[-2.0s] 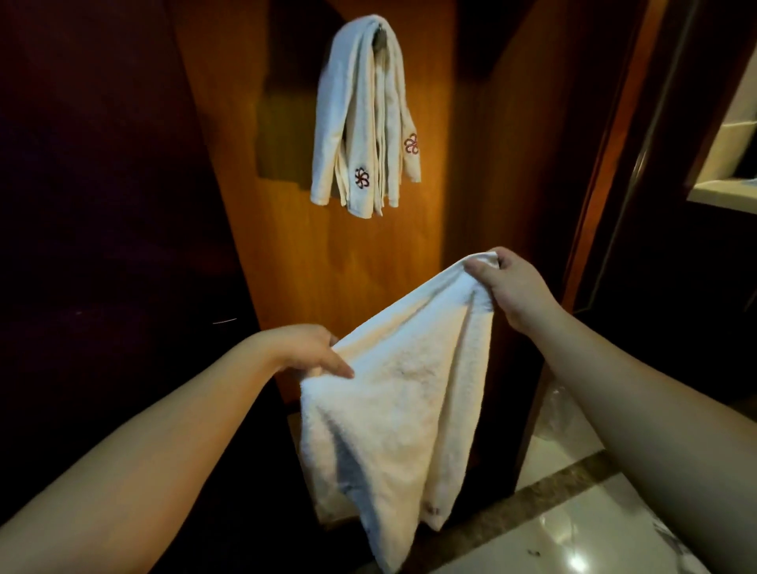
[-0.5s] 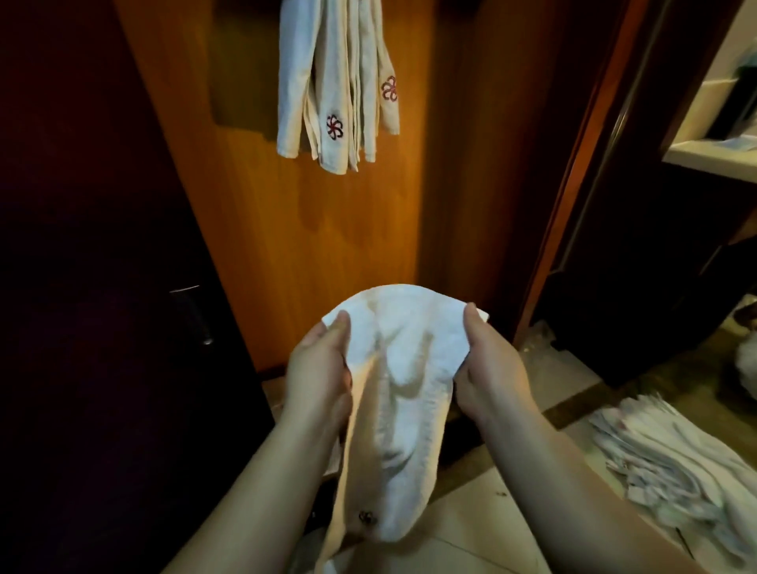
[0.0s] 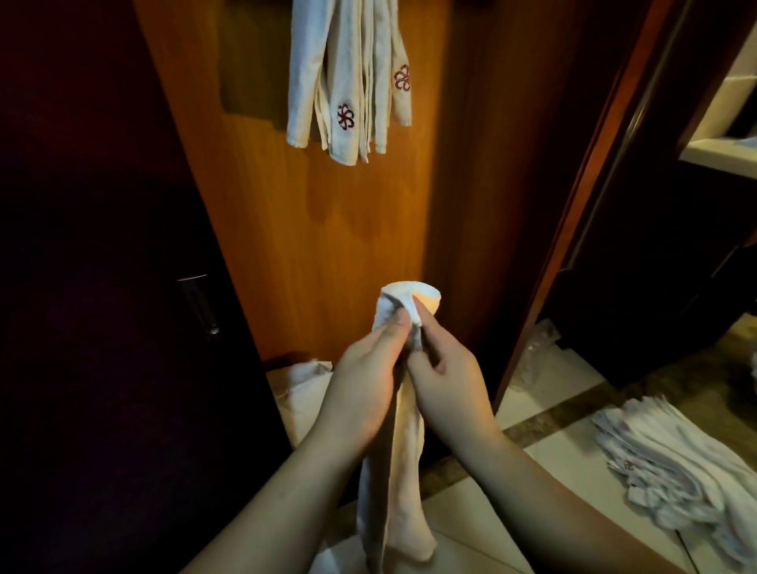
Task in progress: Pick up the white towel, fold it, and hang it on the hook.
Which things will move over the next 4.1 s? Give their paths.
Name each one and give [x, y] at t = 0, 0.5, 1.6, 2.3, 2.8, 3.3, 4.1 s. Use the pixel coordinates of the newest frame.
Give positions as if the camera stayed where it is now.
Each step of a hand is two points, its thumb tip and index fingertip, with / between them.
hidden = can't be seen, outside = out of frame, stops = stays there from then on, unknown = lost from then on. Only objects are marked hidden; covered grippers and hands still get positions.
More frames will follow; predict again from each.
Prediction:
white towel with purple flower: [396, 432] [418, 426] [459, 389] [475, 416] [427, 401] [436, 410] [427, 394]
left hand: [408, 315]/[428, 321] [399, 318]/[425, 316] [369, 276]/[376, 237] [405, 280]/[417, 265] [393, 287]/[397, 285] [432, 326]/[445, 321] [367, 293]/[366, 274]
right hand: [404, 340]/[407, 299] [426, 324]/[417, 292] [552, 263]/[537, 257] [537, 283]/[516, 268] [491, 287]/[477, 298] [439, 319]/[412, 330] [460, 257]/[426, 258]

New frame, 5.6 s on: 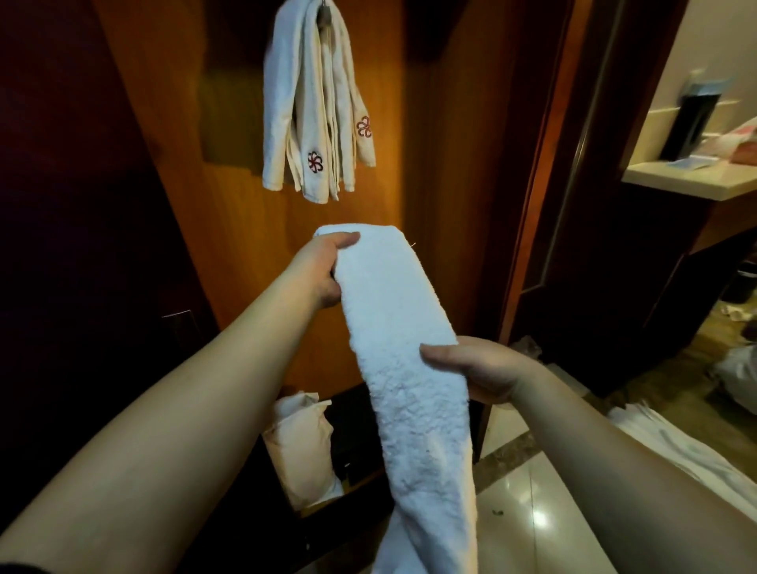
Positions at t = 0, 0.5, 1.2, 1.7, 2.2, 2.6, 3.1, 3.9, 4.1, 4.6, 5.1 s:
white towel with purple flower: [408, 367] [399, 330] [424, 197] [465, 198] [448, 209] [444, 237] [437, 249] [442, 280] [437, 270] [403, 199] [392, 133]
left hand: [370, 244]/[358, 253] [341, 277]/[370, 321] [404, 379]/[356, 348] [333, 328]/[324, 327] [272, 262]/[254, 249] [275, 304]/[270, 292] [275, 305]/[273, 280] [300, 369]/[293, 339] [306, 398]/[303, 360] [365, 296]/[393, 305] [364, 172]/[384, 178]
right hand: [414, 357]/[395, 361] [414, 269]/[396, 266] [446, 167]/[451, 169] [502, 157]/[507, 159] [526, 183]/[532, 198] [520, 208]/[523, 226] [512, 227]/[518, 236] [511, 245]/[513, 257] [490, 235]/[490, 244] [419, 180]/[429, 185] [423, 103]/[435, 118]

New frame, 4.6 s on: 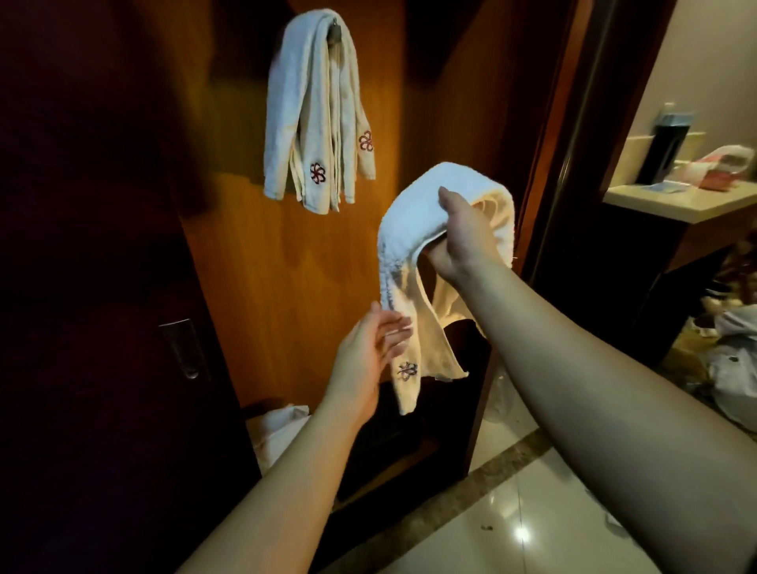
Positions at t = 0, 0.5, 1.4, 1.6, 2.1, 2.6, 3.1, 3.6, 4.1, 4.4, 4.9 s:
white towel with purple flower: [420, 213] [418, 150] [353, 7] outside outside [299, 4] [302, 7] [266, 62] [261, 83] [261, 83] hidden
left hand: [377, 307]/[403, 316] [386, 185]/[397, 192] outside/[320, 36] outside/[313, 14] outside outside/[258, 7] outside/[273, 22] [250, 81]/[275, 112] [279, 193]/[281, 197] [335, 265]/[335, 268] [484, 400]/[477, 396]
right hand: [431, 195]/[438, 200] [440, 122]/[447, 136] [412, 6]/[392, 47] outside/[375, 19] outside/[344, 1] outside/[325, 16] [346, 20]/[334, 33] [351, 67]/[336, 86] [386, 171]/[386, 182] [400, 254]/[399, 256] [534, 429]/[540, 416]

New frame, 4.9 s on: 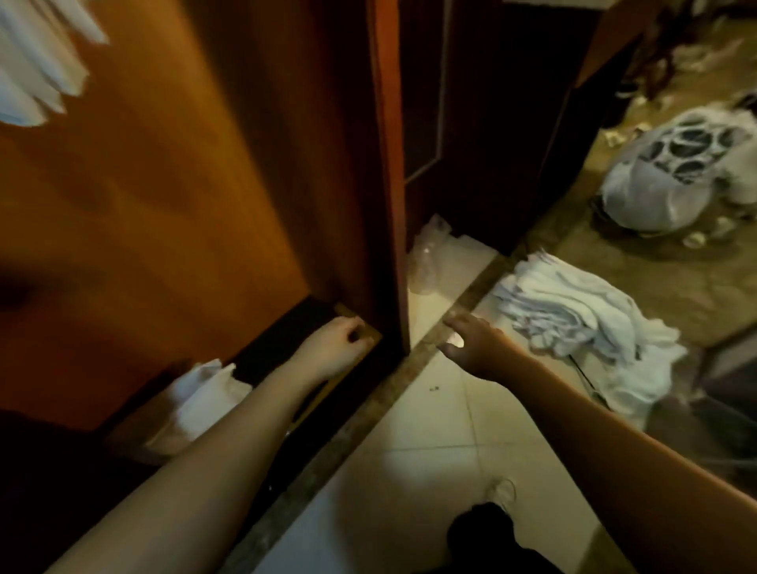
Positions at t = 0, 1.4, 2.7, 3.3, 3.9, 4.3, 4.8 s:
white hand towel: hidden [594, 241] [577, 299] [601, 250] [615, 200] [629, 197] [609, 236]
left hand: [373, 336]/[368, 327] [579, 251]/[574, 255] [566, 305]/[567, 301] [593, 255]/[592, 258] [621, 176]/[624, 187] [614, 153]/[627, 161] [625, 174]/[604, 170]
right hand: [438, 344]/[446, 322] [642, 292]/[642, 298] [589, 309]/[585, 314] [623, 261]/[622, 261] [619, 209]/[625, 207] [653, 162]/[653, 162] [635, 134]/[616, 140]

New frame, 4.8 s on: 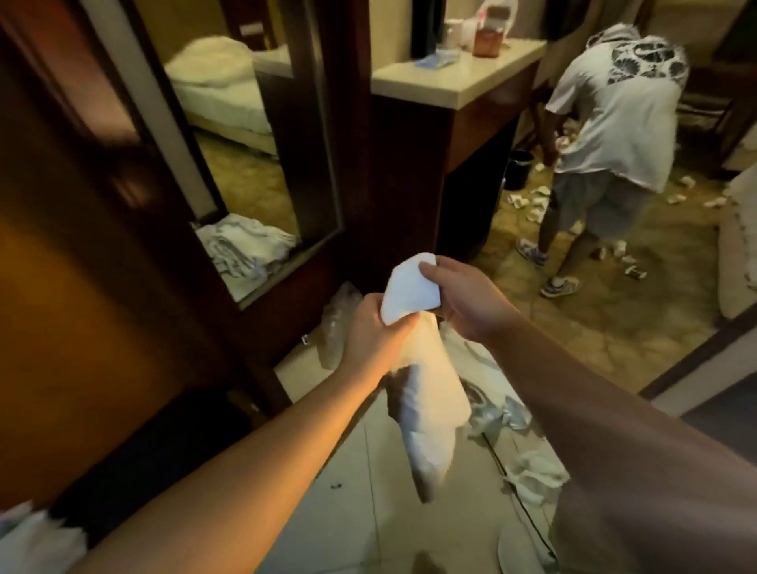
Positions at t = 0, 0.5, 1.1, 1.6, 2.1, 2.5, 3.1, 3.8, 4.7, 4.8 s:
white hand towel: [423, 367] [261, 506] outside outside outside outside outside outside outside outside
left hand: [415, 310]/[397, 304] [179, 547]/[189, 523] outside unknown
right hand: [421, 267]/[411, 268] [260, 387]/[282, 357] outside outside outside outside unknown

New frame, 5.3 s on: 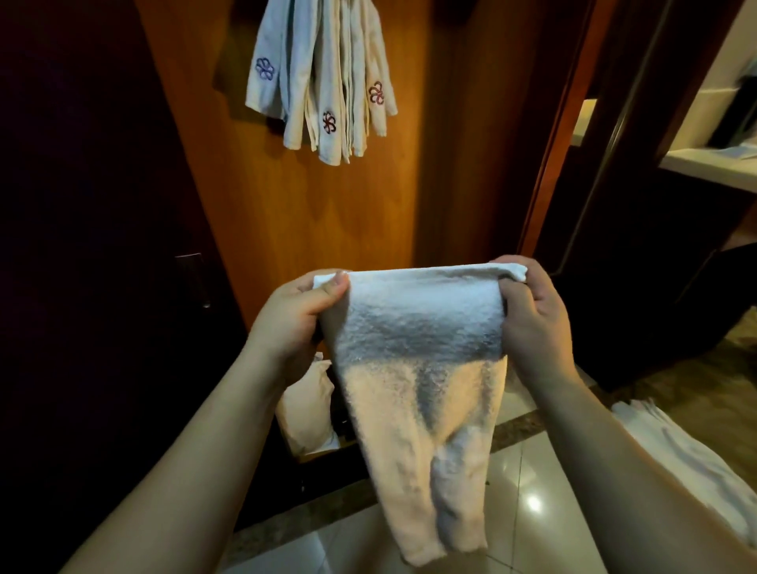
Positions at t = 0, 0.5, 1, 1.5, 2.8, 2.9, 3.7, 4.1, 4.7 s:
white hand towel: [422, 391] [426, 403] [411, 403] [407, 414] [431, 359] [435, 354] [428, 349] [412, 332] [411, 285]
left hand: [350, 277]/[360, 282] [369, 287]/[377, 293] [376, 296]/[390, 301] [361, 320]/[372, 321] [363, 240]/[380, 251] [386, 249]/[381, 247] [432, 221]/[425, 237] [397, 191]/[378, 211] [387, 137]/[387, 145]
right hand: [504, 277]/[486, 264] [504, 305]/[487, 295] [481, 335]/[452, 325] [442, 327]/[426, 337] [461, 247]/[431, 244] [457, 224]/[423, 226] [470, 269]/[415, 294] [437, 316]/[451, 296] [447, 265]/[441, 260]

